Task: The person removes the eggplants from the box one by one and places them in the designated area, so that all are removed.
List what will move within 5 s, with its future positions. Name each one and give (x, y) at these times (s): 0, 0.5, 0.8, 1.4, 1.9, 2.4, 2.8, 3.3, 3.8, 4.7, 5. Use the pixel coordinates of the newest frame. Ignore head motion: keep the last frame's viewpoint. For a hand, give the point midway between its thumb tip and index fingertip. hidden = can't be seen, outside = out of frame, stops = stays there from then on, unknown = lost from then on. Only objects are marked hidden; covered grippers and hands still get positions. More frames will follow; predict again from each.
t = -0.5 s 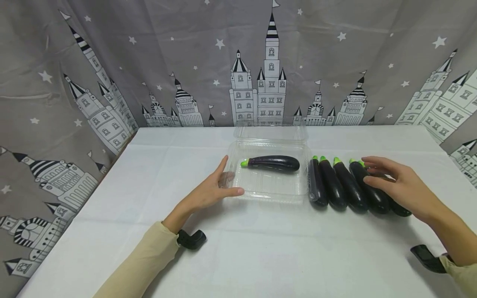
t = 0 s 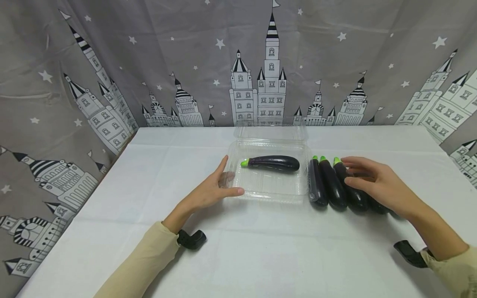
right hand: (333, 170) (312, 169) (296, 167) (280, 164) (267, 160) (259, 160) (260, 164) (258, 169) (258, 170) (259, 160) (259, 158)

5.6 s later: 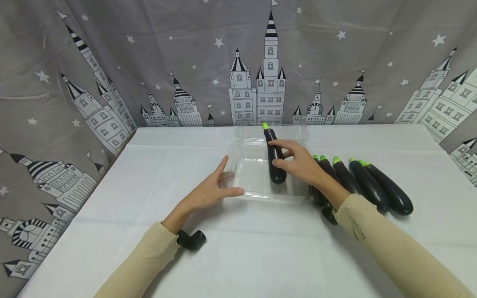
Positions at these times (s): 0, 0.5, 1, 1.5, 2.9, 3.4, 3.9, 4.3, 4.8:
dark purple eggplant with green stem: (275, 154) (279, 158) (295, 162) (319, 164) (399, 169) (408, 173) (407, 178) (405, 184) (402, 185)
right hand: (262, 152) (266, 155) (283, 160) (307, 161) (384, 161) (393, 164) (395, 169) (393, 176) (394, 176)

